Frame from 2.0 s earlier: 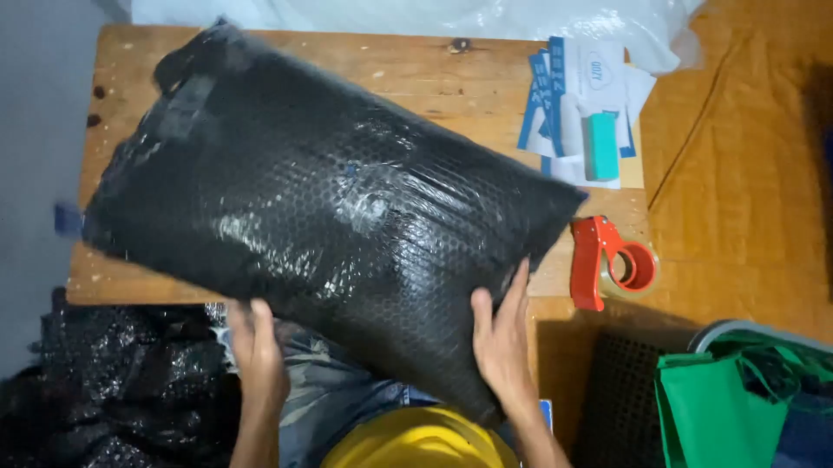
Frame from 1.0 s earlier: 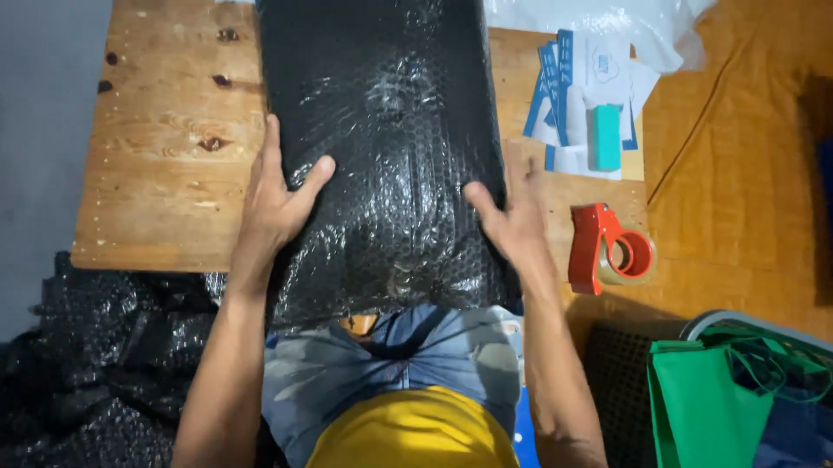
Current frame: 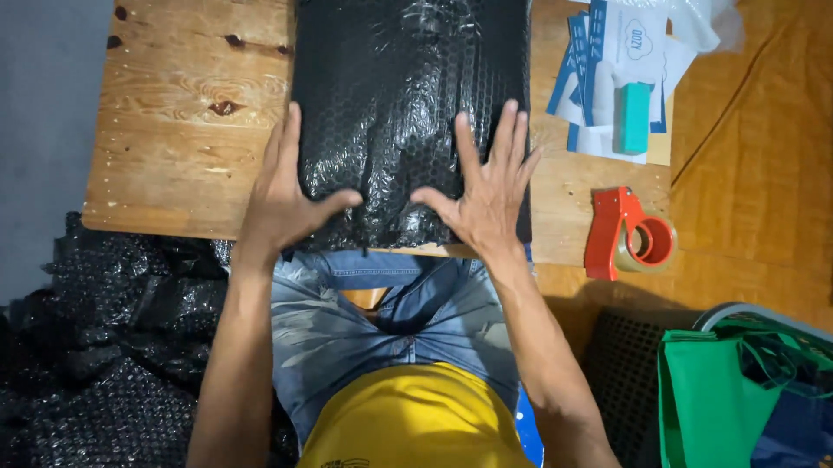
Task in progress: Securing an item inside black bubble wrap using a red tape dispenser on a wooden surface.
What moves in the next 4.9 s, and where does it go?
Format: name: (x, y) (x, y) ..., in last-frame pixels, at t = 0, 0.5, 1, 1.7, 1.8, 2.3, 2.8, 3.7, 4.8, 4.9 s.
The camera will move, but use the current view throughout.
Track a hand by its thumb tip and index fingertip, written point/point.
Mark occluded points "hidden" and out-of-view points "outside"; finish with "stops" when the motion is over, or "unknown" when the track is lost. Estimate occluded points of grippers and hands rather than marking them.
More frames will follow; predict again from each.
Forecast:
black bubble-wrapped package: (410, 85) (403, 102) (414, 111) stops
red tape dispenser: (625, 234) (625, 234) (631, 237) (513, 337) (505, 337) (491, 335) (489, 362) (500, 357) (610, 262) (608, 252)
left hand: (363, 202)/(293, 108) (415, 243)/(424, 212) (471, 288)/(464, 257) (493, 284)/(494, 257) (484, 286)/(484, 258) (471, 283)/(467, 255) (451, 259)/(445, 228) (499, 338)/(508, 316) (627, 371)/(653, 370) (631, 370)/(658, 365)
right hand: (409, 196)/(459, 117) (537, 247)/(566, 230) (608, 249)/(635, 252) (519, 357)/(516, 340) (508, 357)/(506, 341) (470, 371)/(500, 353) (480, 395)/(494, 372) (476, 370)/(506, 366) (587, 296)/(604, 287) (584, 287)/(599, 286)

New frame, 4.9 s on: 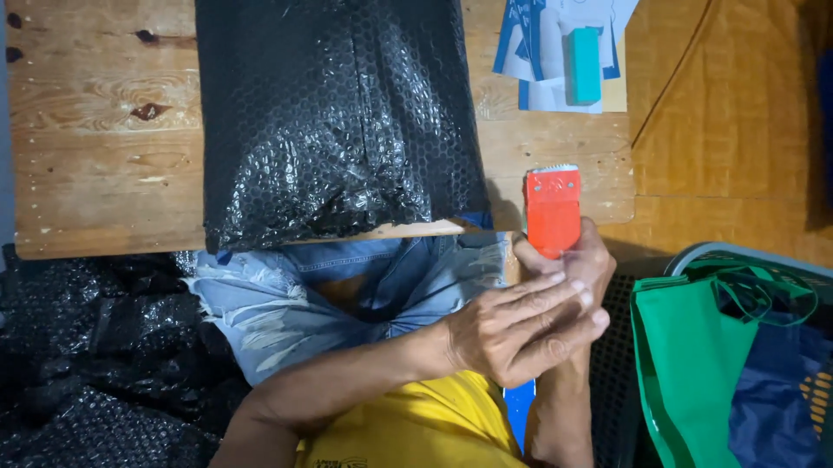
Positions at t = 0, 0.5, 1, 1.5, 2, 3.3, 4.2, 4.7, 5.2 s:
red tape dispenser: (553, 209) (588, 177) (577, 154) (571, 162) stops
strip of clear tape: (566, 270) (563, 282) (455, 220) (418, 242) (394, 261) (439, 331) (501, 307) (511, 285) (520, 265)
left hand: (577, 323)/(598, 315) (565, 319)/(577, 290) (418, 234)/(412, 184) (365, 239)/(381, 207) (354, 237)/(385, 219) (443, 410)/(451, 347) (460, 390)/(492, 328) (447, 355)/(467, 319) (461, 369)/(455, 307)
right hand: (535, 247)/(550, 244) (560, 202)/(601, 192) (530, 179)/(581, 161) (482, 252)/(498, 207) (436, 260)/(448, 232) (442, 275)/(416, 275) (509, 250)/(489, 238) (539, 235)/(521, 219) (596, 217)/(573, 193)

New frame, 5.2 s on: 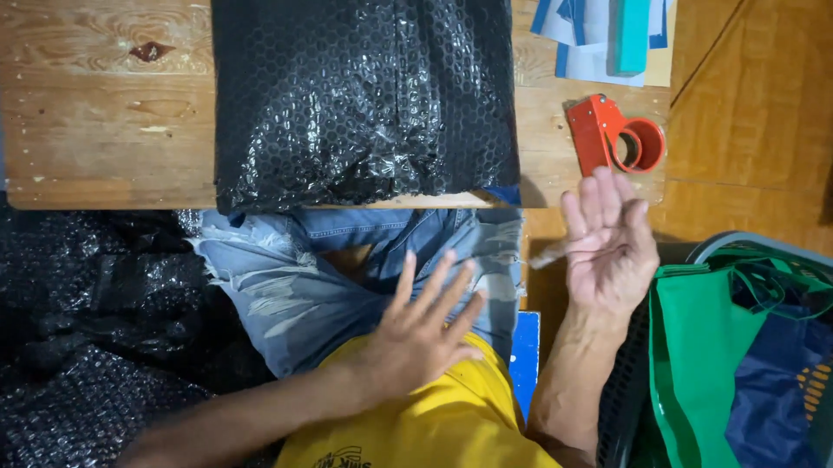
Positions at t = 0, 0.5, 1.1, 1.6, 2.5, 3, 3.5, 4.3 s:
strip of clear tape: (553, 252) (485, 264) (476, 272) (446, 288) (429, 287) (413, 280) stops
left hand: (484, 356)/(483, 293) (469, 271)/(467, 250) (456, 290)/(456, 279) (441, 286)/(435, 272) (425, 281)/(421, 266) (411, 276)/(405, 263) (415, 289)/(411, 273) (406, 294)/(404, 278)
right hand: (645, 208)/(622, 180) (547, 212)/(517, 189) (518, 221)/(496, 187) (475, 310)/(479, 302) (428, 300)/(417, 306) (426, 310)/(431, 308) (436, 258)/(439, 263) (428, 275)/(414, 273)

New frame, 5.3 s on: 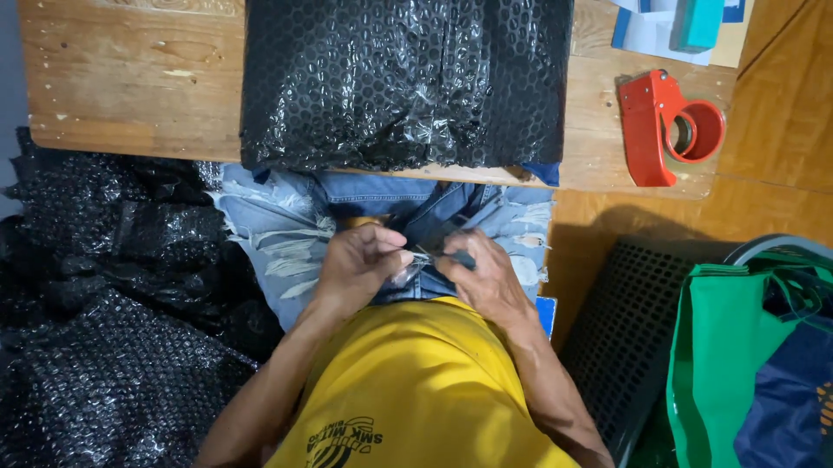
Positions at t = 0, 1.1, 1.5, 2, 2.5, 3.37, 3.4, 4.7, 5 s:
right hand: (449, 265)/(434, 265) (427, 269)/(425, 262) (432, 282)/(430, 277) (466, 264)/(478, 268) (423, 269)/(417, 262) (438, 279)/(449, 279) (440, 279)/(457, 277) (429, 274)/(432, 275) (433, 274)/(437, 276)

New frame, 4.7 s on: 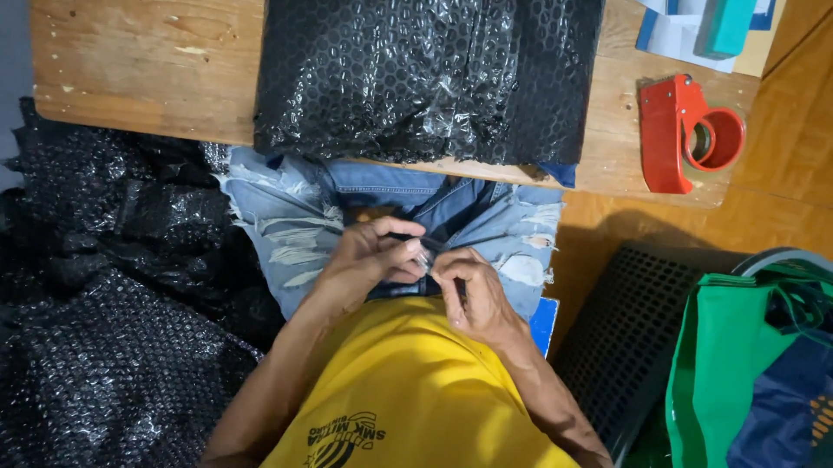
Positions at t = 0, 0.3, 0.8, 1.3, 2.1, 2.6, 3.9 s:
strip of clear tape: (426, 257) (433, 255) (431, 256) (409, 243) (438, 252) (460, 285) (447, 261)
left hand: (417, 244)/(420, 231) (413, 249)/(402, 230) (412, 267)/(412, 242) (395, 257)/(390, 227) (420, 273)/(407, 260) (455, 299)/(445, 289) (446, 281)/(446, 280)
right hand: (438, 272)/(441, 274) (441, 272)/(447, 275) (442, 283)/(443, 288) (468, 274)/(491, 259) (497, 251)/(423, 252) (477, 234)/(465, 209) (501, 237)/(481, 211)

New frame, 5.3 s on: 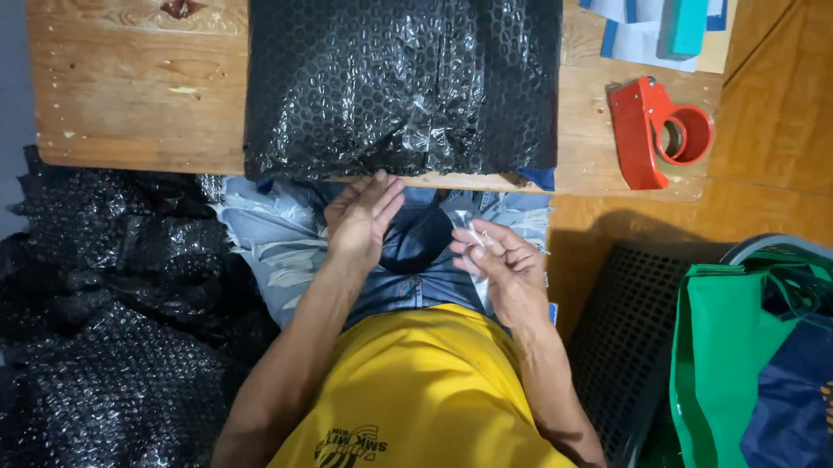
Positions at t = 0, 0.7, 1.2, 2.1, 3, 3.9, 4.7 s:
black bubble-wrapped package: (404, 52) (405, 33) (413, 33) (427, 24) (425, 24) (401, 25) (394, 15)
strip of clear tape: (470, 231) (462, 223) (456, 213) (425, 167) (421, 203) (419, 205) (422, 165)
left hand: (381, 178)/(382, 178) (383, 164)/(387, 155) (381, 157)/(379, 140) (386, 163)/(386, 141) (428, 141)/(433, 133) (421, 151)/(430, 145) (409, 151)/(421, 145)
right hand: (474, 251)/(475, 222) (465, 252)/(471, 219) (450, 229)/(458, 200) (422, 157)/(438, 163) (431, 208)/(427, 192) (418, 217)/(422, 196) (427, 167)/(420, 166)

